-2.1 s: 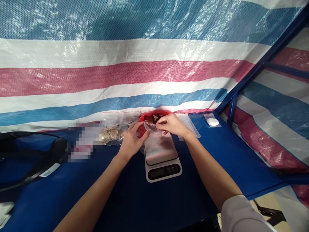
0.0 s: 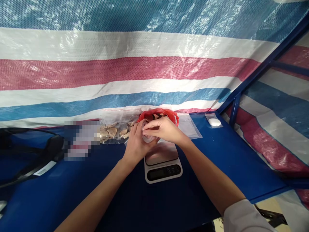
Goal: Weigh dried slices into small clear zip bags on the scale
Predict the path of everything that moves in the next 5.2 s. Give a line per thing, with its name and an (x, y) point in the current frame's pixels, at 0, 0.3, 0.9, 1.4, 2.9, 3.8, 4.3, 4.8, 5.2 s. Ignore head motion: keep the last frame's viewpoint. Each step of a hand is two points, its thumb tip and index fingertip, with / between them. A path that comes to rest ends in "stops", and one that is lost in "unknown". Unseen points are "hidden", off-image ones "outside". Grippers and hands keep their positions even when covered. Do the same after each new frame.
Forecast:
small clear zip bag: (149, 138) (148, 136) (144, 133) (143, 125) (141, 128) (145, 130) (143, 127) stops
left hand: (158, 137)/(147, 119) (155, 135)/(148, 121) (153, 131)/(147, 120) (152, 121)/(146, 112) (149, 125)/(145, 116) (156, 130)/(152, 117) (152, 126)/(147, 114) stops
right hand: (143, 133)/(141, 134) (150, 125)/(148, 124) (162, 120)/(160, 121) (162, 116)/(158, 116) (156, 118)/(155, 120) (150, 124)/(147, 128) (164, 115)/(160, 116) (159, 120)/(157, 116) (157, 120)/(155, 119)

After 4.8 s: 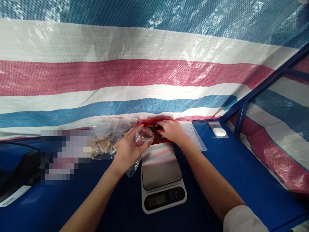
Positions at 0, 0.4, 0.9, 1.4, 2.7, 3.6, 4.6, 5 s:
small clear zip bag: (141, 140) (141, 141) (142, 141) (143, 142) (143, 148) (142, 143) stops
dark brown dried slice: hidden hidden (160, 128) (156, 133) (154, 139) hidden hidden hidden
left hand: (152, 140)/(146, 125) (152, 140)/(147, 126) (152, 141)/(146, 126) (154, 143)/(150, 128) (157, 149)/(153, 127) (153, 143)/(147, 124) stops
right hand: (159, 129)/(157, 124) (158, 129)/(155, 128) (159, 128)/(156, 128) (154, 134)/(151, 137) (149, 143)/(145, 147) (163, 135)/(157, 135) (161, 130)/(155, 128) (161, 131)/(156, 129)

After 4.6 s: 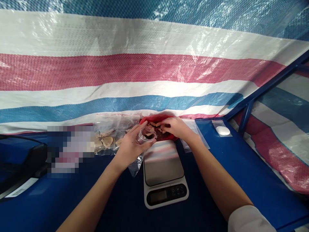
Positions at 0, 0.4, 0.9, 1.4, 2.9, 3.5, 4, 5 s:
thin brown dried slice: hidden hidden (163, 128) (154, 126) hidden hidden hidden hidden
left hand: (155, 140)/(150, 121) (155, 140)/(150, 122) (155, 140)/(150, 122) (156, 140)/(151, 122) (156, 140)/(150, 124) (154, 138)/(147, 122) (155, 139)/(148, 122) (159, 144)/(156, 135)
right hand: (164, 127)/(157, 125) (163, 128)/(158, 126) (163, 129)/(162, 128) (159, 128)/(156, 127) (156, 133)/(151, 130) (165, 127)/(164, 127) (164, 128)/(161, 128) (148, 138)/(146, 141)

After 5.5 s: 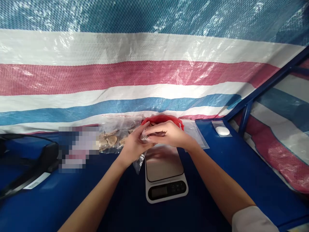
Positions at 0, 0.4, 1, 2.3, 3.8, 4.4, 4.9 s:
small clear zip bag: (143, 140) (147, 148) (160, 149) (163, 153) (163, 153) (167, 156) (169, 158)
left hand: (157, 142)/(153, 122) (158, 141)/(154, 121) (158, 156)/(158, 135) (140, 167)/(140, 152) (143, 164)/(144, 150) (159, 162)/(160, 150) (170, 145)/(171, 138)
right hand: (149, 139)/(143, 138) (152, 137)/(149, 138) (175, 147)/(172, 143) (191, 158)/(186, 147) (192, 151)/(186, 143) (185, 155)/(182, 147) (186, 156)/(181, 150)

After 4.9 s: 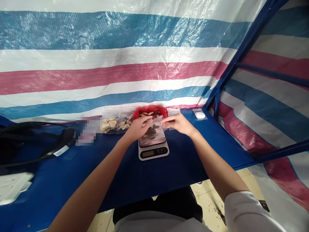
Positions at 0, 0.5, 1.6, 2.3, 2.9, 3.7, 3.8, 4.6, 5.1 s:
small clear zip bag: (153, 131) (151, 128) (151, 131) (151, 132) (151, 133) (153, 134) stops
left hand: (152, 121)/(155, 118) (154, 116)/(153, 116) (145, 118)/(145, 120) (142, 119)/(142, 121) (142, 120)/(142, 122) (146, 121)/(145, 123) (146, 122)/(145, 123) (149, 124)/(148, 124) (148, 123)/(146, 124)
right hand: (162, 125)/(160, 124) (160, 119)/(159, 117) (157, 115)/(157, 119) (157, 118)/(156, 120) (156, 118)/(157, 121) (153, 120)/(153, 122) (153, 120)/(153, 122) (152, 122)/(152, 125) (152, 123)/(152, 123)

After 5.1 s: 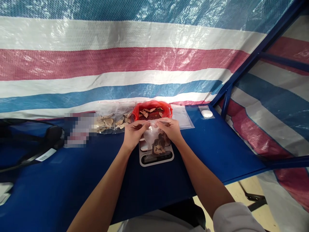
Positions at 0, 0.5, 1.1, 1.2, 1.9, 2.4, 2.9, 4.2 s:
small clear zip bag: (156, 139) (157, 140) (157, 140) (156, 139) (155, 138) (156, 140) (155, 139) (119, 113)
left hand: (152, 124)/(149, 124) (152, 125)/(150, 125) (152, 125)/(150, 125) (151, 124)/(148, 125) (151, 125)/(148, 125) (153, 126)/(151, 125) (149, 123)/(149, 126) (108, 120)/(112, 116)
right hand: (155, 123)/(155, 123) (156, 124)/(156, 125) (156, 124)/(155, 126) (158, 122)/(157, 126) (161, 121)/(159, 126) (157, 123)/(156, 125) (159, 120)/(157, 123) (124, 106)/(121, 105)

